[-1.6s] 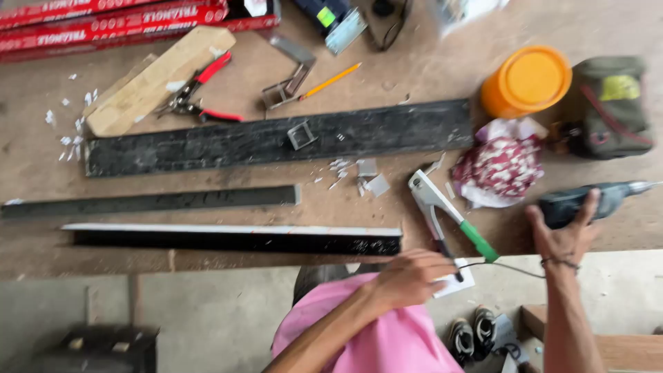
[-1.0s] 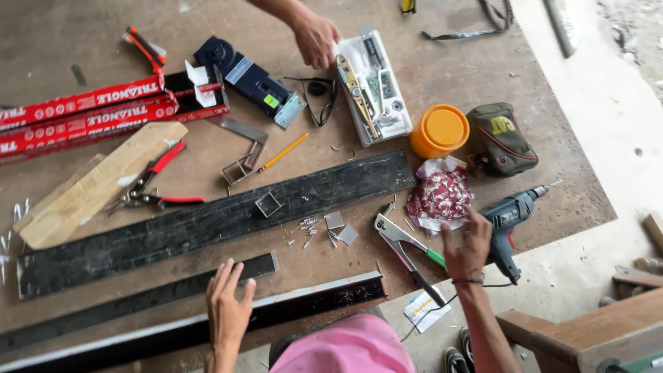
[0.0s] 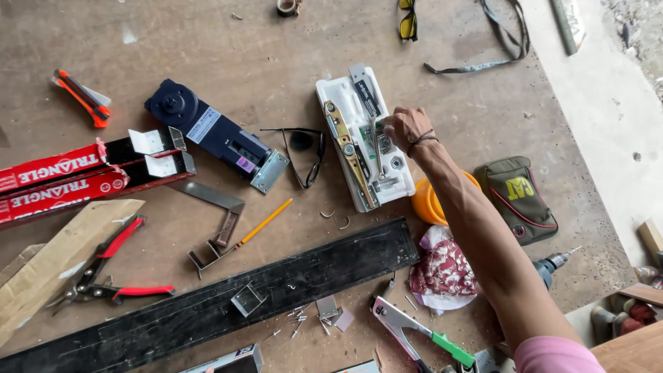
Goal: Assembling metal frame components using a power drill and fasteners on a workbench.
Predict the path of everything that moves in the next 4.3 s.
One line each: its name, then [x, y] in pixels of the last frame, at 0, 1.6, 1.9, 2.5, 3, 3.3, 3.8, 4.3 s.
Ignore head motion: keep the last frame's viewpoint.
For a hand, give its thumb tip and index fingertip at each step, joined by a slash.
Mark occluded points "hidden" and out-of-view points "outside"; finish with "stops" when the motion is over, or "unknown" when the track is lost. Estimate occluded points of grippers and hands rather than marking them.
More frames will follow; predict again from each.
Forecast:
small metal screw: hidden hidden [409, 189] outside outside outside outside outside
right hand: [389, 131]/[382, 127] [388, 132]/[389, 126] [410, 197]/[408, 193] outside outside outside outside outside

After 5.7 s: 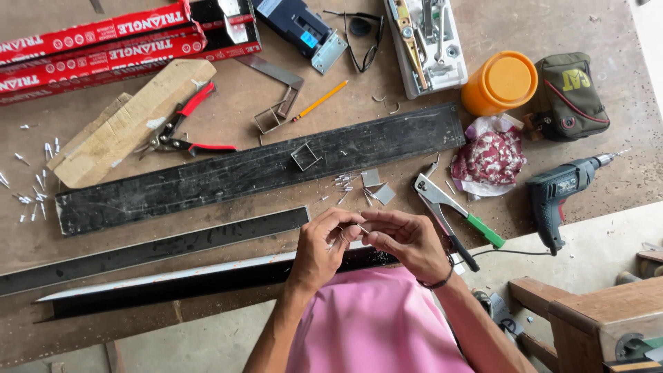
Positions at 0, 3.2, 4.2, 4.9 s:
small metal screw: [363, 229] [219, 236] hidden hidden
hand riveter with green handle: [448, 209] [448, 209] [458, 201] [464, 197]
left hand: [361, 224]/[365, 219] [219, 245]/[224, 246] [360, 239]/[372, 230] [332, 240]/[335, 238]
right hand: [366, 239]/[361, 215] [328, 239]/[326, 237] [443, 226]/[465, 185] [449, 200]/[457, 178]

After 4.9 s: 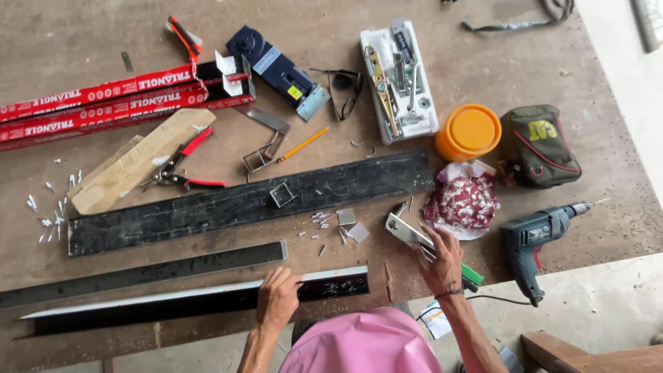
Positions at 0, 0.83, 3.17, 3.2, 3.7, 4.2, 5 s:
cordless impact driver: hidden hidden outside outside outside [109, 164] [443, 311]
small metal screw: hidden [257, 257] hidden hidden hidden hidden [337, 265]
left hand: [299, 281]/[301, 279] [250, 257]/[256, 243] [84, 191]/[92, 185] [68, 183]/[79, 180] outside [117, 151]/[118, 159] [334, 271]/[336, 248]
right hand: [414, 248]/[423, 226] [357, 241]/[364, 221] unknown

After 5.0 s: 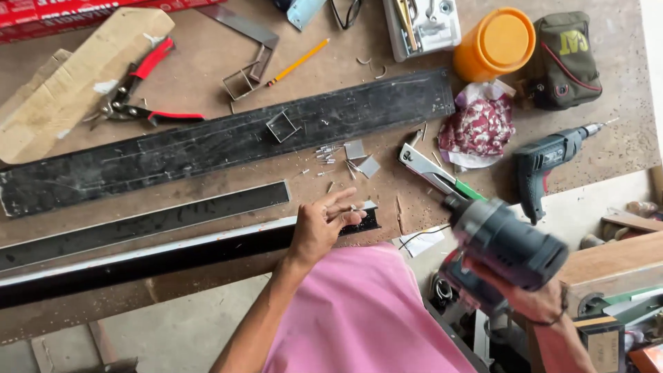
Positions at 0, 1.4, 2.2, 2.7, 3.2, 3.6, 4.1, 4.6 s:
cordless impact driver: [499, 254] [403, 259] [384, 246] [371, 241] [359, 235] stops
small metal screw: [352, 209] [367, 234] [366, 231] [360, 226] stops
black aluminium profile with white and orange film: [176, 254] [176, 254] [196, 247] [194, 247] [185, 249] [181, 249] [183, 246] [183, 244]
left hand: [356, 217]/[356, 192] [348, 240]/[361, 220] [346, 254]/[353, 220] [333, 240]/[334, 218] [295, 229]/[302, 216] [291, 225]/[297, 218] stops
right hand: [473, 269]/[492, 235] [409, 284]/[407, 248] [400, 276]/[399, 249] [397, 273]/[391, 226] [393, 261]/[380, 219] [391, 259]/[373, 219] [382, 271]/[368, 220] [392, 262]/[375, 223]

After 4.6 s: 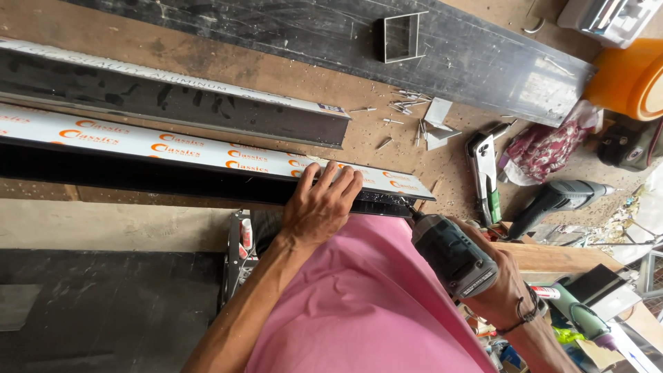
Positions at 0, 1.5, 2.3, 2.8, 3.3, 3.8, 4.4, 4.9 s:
black aluminium profile with white and orange film: [192, 164] [210, 158] [205, 158] [205, 153] [213, 148] [216, 145] [230, 145] [225, 141]
right hand: [444, 274]/[443, 224] [441, 273]/[446, 222] [441, 271]/[444, 224] [439, 266]/[444, 227] [437, 277]/[443, 227] [435, 274]/[444, 225] [449, 267]/[436, 212] [450, 263]/[437, 211]

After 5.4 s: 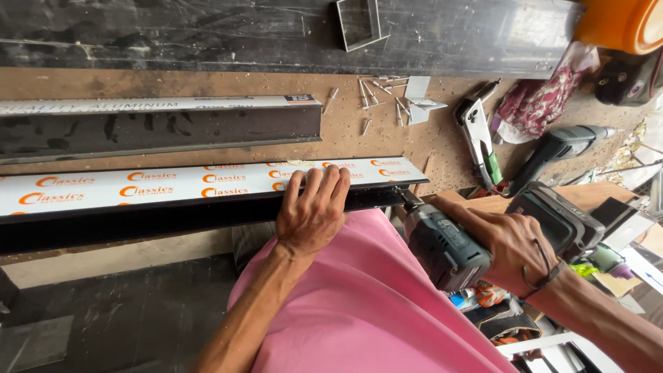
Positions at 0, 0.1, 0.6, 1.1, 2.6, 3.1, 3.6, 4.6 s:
cordless impact driver: [463, 245] [461, 249] [480, 239] outside outside outside [626, 339] [515, 266]
black aluminium profile with white and orange film: [184, 199] [186, 199] [182, 241] outside stops
left hand: [336, 181]/[342, 171] [334, 181]/[343, 170] [337, 194]/[348, 170] [487, 318]/[506, 247] [575, 352]/[560, 249] [585, 345]/[550, 254] [541, 286]/[508, 244] [508, 282]/[486, 242]
right hand: [460, 252]/[435, 199] [456, 251]/[436, 200] [474, 254]/[471, 196] outside [639, 365]/[611, 291] outside outside/[610, 341] [484, 201]/[474, 182]

